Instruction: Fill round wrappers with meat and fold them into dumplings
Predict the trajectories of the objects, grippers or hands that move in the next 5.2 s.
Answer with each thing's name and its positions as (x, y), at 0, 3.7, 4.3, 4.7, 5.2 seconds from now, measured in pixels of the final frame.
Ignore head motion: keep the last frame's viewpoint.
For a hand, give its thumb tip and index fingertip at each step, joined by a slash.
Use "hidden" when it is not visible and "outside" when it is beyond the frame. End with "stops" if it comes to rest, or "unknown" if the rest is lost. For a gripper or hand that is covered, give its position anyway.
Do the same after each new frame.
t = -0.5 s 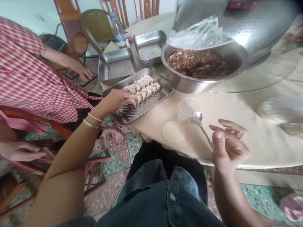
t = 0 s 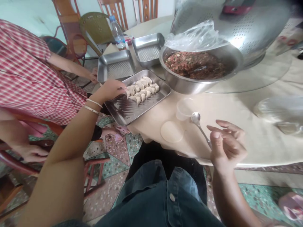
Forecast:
steel tray of dumplings: (138, 96) (251, 127) (242, 128) (246, 130) (246, 127)
left hand: (126, 91)/(125, 92) (176, 135)/(176, 126) (169, 127)/(169, 124) (167, 125)/(168, 121) (169, 122)/(168, 123)
right hand: (211, 134)/(209, 127) (279, 115)/(269, 116) (267, 119)/(270, 107) (269, 121)/(276, 108) (177, 135)/(173, 122)

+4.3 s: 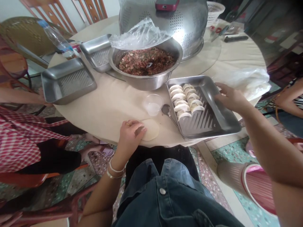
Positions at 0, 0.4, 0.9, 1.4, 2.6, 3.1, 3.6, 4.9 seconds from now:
steel tray of dumplings: (203, 107) (206, 108) (196, 109) stops
round wrapper made into a dumpling: (150, 129) (150, 129) (150, 129) (147, 132) (144, 143) (139, 124) (150, 126) (139, 108)
long metal filling spoon: (150, 65) (150, 65) (150, 65) (150, 65) (150, 65) (150, 65) (145, 63) (171, 43)
left hand: (144, 128)/(144, 125) (142, 126)/(142, 122) (142, 123)/(143, 124) (143, 128)/(142, 121) (139, 137)/(147, 135) (127, 119)/(138, 110) (136, 120)/(149, 112) (126, 104)/(141, 96)
right hand: (215, 95)/(215, 85) (216, 96)/(219, 85) (150, 133)/(144, 123) (152, 126)/(148, 119) (149, 160)/(146, 158) (170, 75)/(172, 54) (145, 57)/(156, 63) (188, 25)/(180, 36)

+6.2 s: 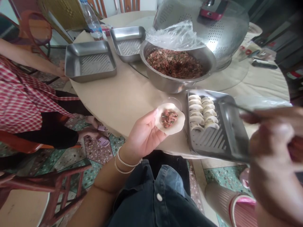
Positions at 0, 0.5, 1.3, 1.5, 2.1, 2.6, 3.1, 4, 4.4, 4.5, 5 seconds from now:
round wrapper made into a dumpling: (169, 119) (160, 130) (163, 129) (165, 125) (161, 128) (162, 129) (154, 128) (168, 132) (171, 140) stops
long metal filling spoon: (241, 109) (204, 71) (202, 77) stops
left hand: (161, 109)/(175, 107) (148, 120)/(166, 118) (150, 120)/(165, 114) (151, 117)/(167, 110) (148, 121)/(163, 115) (149, 120)/(165, 112) (140, 120)/(156, 115) (150, 120)/(174, 117) (154, 123)/(179, 123) (155, 124)/(179, 125) (157, 124)/(178, 124)
right hand: (255, 111)/(245, 102) (198, 72)/(201, 66) (180, 141)/(176, 120) (174, 165)/(173, 143) (171, 121)/(167, 106) (183, 153)/(175, 120) (168, 117)/(167, 108) (173, 192)/(165, 158) (191, 170)/(189, 167) (187, 162)/(186, 162) (182, 151)/(180, 148)

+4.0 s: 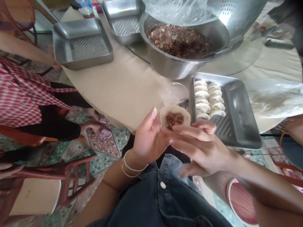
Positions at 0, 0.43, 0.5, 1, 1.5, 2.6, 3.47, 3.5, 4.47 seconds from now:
round wrapper made into a dumpling: (175, 119) (178, 128) (179, 129) (179, 127) (181, 124) (180, 118) (179, 118) (179, 118) (178, 126)
left hand: (155, 107)/(182, 103) (159, 111)/(186, 110) (160, 111)/(187, 111) (163, 112)/(186, 111) (166, 114)/(185, 110) (166, 117)/(184, 106) (185, 135)/(182, 110) (186, 136)/(182, 109) (184, 134)/(186, 115)
right hand: (182, 179)/(173, 146) (200, 157)/(198, 154) (195, 150)/(194, 150) (190, 139)/(188, 135) (187, 137)/(186, 132) (185, 121)/(185, 118) (176, 125)/(179, 113) (176, 124)/(178, 114) (176, 132)/(171, 122)

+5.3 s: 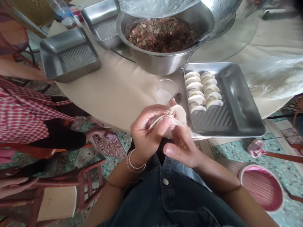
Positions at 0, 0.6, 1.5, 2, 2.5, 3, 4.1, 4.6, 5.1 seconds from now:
round wrapper made into a dumpling: (171, 116) (169, 122) (168, 121) (171, 129) (175, 129) (203, 119) (197, 112) (199, 116) (199, 116)
round dough wrapper: (152, 118) (152, 118) (152, 118) (152, 118) (152, 118) (152, 118) (152, 118) (158, 121) (156, 119)
long metal filling spoon: (201, 40) (201, 40) (201, 40) (201, 40) (201, 40) (201, 40) (201, 40) (201, 40) (183, 3)
left hand: (167, 118)/(170, 114) (168, 113)/(174, 105) (162, 122)/(166, 113) (163, 115)/(182, 111) (168, 119)/(185, 115) (166, 118)/(184, 114) (151, 113)/(152, 112) (150, 115)/(152, 113) (151, 117)/(150, 115)
right hand: (162, 152)/(169, 104) (161, 148)/(165, 111) (170, 135)/(170, 109) (179, 123)/(173, 118) (180, 136)/(184, 120) (211, 115)/(206, 109) (198, 111)/(196, 108) (194, 52)/(213, 18) outside/(186, 2)

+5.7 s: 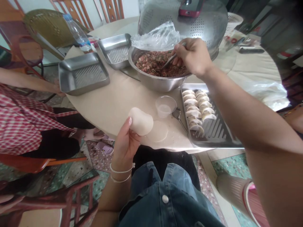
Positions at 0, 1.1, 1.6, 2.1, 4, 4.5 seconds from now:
round dough wrapper: (141, 121) (151, 114) (165, 118) stops
long metal filling spoon: (172, 58) (194, 52) (187, 116) (199, 113) (199, 118) hidden
left hand: (130, 117)/(133, 114) (135, 112)/(146, 101) (149, 110)/(166, 105) (150, 112)/(166, 106) stops
right hand: (173, 45)/(172, 57) (213, 39)/(204, 47) (219, 132)/(215, 126) (230, 117)/(225, 114) (238, 131)/(237, 127) unknown

